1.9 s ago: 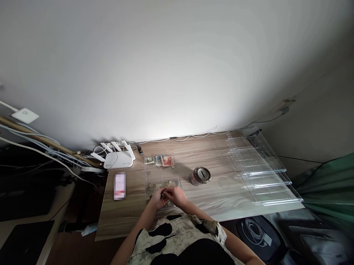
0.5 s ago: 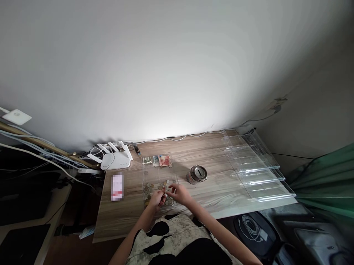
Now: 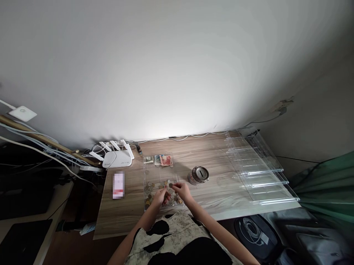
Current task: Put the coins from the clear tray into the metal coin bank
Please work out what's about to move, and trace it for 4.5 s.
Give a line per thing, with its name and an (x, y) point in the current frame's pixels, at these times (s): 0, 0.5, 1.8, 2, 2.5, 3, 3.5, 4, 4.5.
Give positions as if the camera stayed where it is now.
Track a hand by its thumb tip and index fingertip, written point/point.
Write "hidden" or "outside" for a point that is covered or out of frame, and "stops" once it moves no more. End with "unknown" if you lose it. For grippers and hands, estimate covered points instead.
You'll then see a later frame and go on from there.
coin: (171, 185) (202, 172) hidden hidden hidden hidden hidden hidden hidden
coin: hidden hidden hidden hidden hidden (174, 183) (201, 172) hidden hidden
coin: hidden hidden hidden hidden hidden hidden hidden (166, 189) (174, 183)
left hand: (167, 185)/(169, 195) (162, 187)/(163, 188) (165, 187)/(164, 186) (165, 187)/(164, 187) (167, 187)/(164, 189) (166, 188)/(169, 189) (165, 187)/(166, 187) (166, 186)/(168, 191) (165, 186)/(167, 193)
right hand: (171, 184)/(172, 189) (203, 173)/(202, 174) (202, 172)/(200, 170) (204, 173)/(202, 172) (175, 182)/(172, 179) (176, 184)/(173, 184) (204, 174)/(202, 174) (184, 179)/(182, 177) (176, 182)/(174, 185)

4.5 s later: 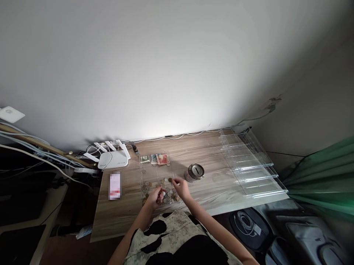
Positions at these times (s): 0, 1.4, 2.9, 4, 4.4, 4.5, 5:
left hand: (162, 184)/(164, 191) (161, 183)/(161, 190) (165, 190)/(166, 188) (162, 187)/(163, 183) (164, 186)/(163, 189) (164, 185)/(164, 191) (165, 185)/(165, 194)
right hand: (172, 180)/(171, 183) (199, 170)/(197, 171) (200, 172)/(198, 171) (199, 170)/(197, 169) (199, 170)/(197, 170) (198, 170)/(196, 167) (167, 188)/(164, 189)

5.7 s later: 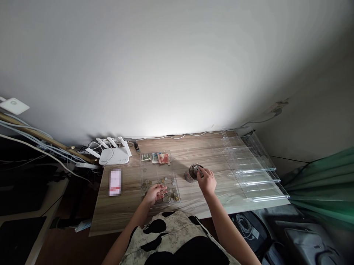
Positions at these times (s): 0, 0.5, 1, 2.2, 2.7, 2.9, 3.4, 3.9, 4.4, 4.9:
handful of coins: hidden hidden hidden hidden (152, 193) (153, 187) (158, 188) (160, 192) (159, 194) (163, 195)
left hand: (162, 187)/(162, 187) (157, 191)/(157, 183) (160, 197)/(158, 195) (156, 196)/(157, 193) (152, 190)/(155, 191) (150, 180)/(156, 181) (158, 181)/(158, 183) (163, 186)/(164, 185) (164, 184)/(164, 189) (168, 184)/(165, 192)
right hand: (200, 171)/(198, 169) (166, 193)/(163, 184) (163, 196)/(163, 191) (160, 200)/(163, 202) (163, 191)/(166, 197) (157, 180)/(159, 189) (160, 179)/(160, 185) (202, 171)/(201, 172) (200, 170)/(198, 171) (164, 187)/(163, 187)

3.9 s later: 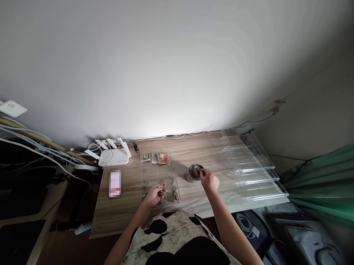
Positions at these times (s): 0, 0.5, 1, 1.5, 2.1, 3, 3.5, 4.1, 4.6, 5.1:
coin: hidden hidden (165, 187) (189, 170) hidden hidden hidden hidden hidden hidden
coin: hidden hidden hidden hidden hidden hidden hidden (183, 173) (197, 169) hidden
right hand: (201, 171)/(201, 172) (199, 170)/(198, 170) (164, 187)/(163, 188) (189, 171)/(187, 171) (199, 171)/(198, 168) (202, 171)/(200, 171) (194, 170)/(191, 167) (184, 173)/(183, 171) (200, 172)/(198, 172) (166, 185)/(164, 188)

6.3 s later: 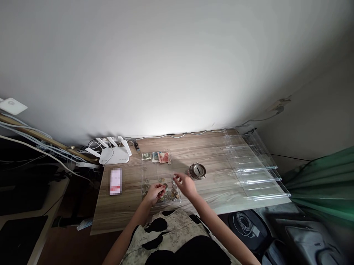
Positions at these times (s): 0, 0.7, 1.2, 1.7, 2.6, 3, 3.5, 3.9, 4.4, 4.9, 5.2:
coin: (165, 185) (199, 169) hidden hidden hidden hidden hidden hidden hidden hidden hidden
coin: hidden hidden hidden hidden hidden (164, 190) (200, 170) hidden hidden hidden hidden
left hand: (167, 186)/(164, 189) (165, 187)/(164, 184) (165, 186)/(164, 182) (165, 185)/(167, 181) (162, 186)/(163, 178) (157, 180)/(163, 178) (158, 183)/(159, 182) (156, 182)/(158, 179) (153, 186)/(154, 184) (154, 197)/(156, 197) (156, 198)/(156, 189)
right hand: (176, 179)/(174, 176) (201, 169)/(200, 170) (189, 172)/(187, 169) (165, 187)/(163, 188) (189, 172)/(187, 170) (166, 190)/(163, 190) (202, 171)/(200, 172) (175, 178)/(173, 176) (170, 191)/(169, 188) (168, 197)/(168, 195) (160, 195)/(158, 184)

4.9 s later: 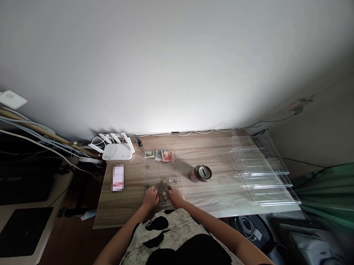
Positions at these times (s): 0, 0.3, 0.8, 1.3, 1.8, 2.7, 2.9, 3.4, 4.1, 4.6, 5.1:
left hand: (156, 196)/(158, 195) (157, 196)/(158, 188) (159, 195)/(157, 190) (156, 195)/(157, 193) (156, 194)/(158, 194) (156, 194)/(157, 193) (155, 194)/(157, 193) (156, 188)/(158, 191) (159, 183)/(159, 181) (155, 184)/(157, 181) (156, 186)/(158, 184)
right hand: (170, 196)/(170, 194) (162, 194)/(161, 183) (162, 194)/(162, 192) (163, 196)/(163, 196) (162, 199)/(163, 199) (161, 199)/(162, 198) (161, 201)/(163, 200) (163, 187)/(167, 195) (173, 192)/(171, 189) (174, 198)/(173, 197) unknown

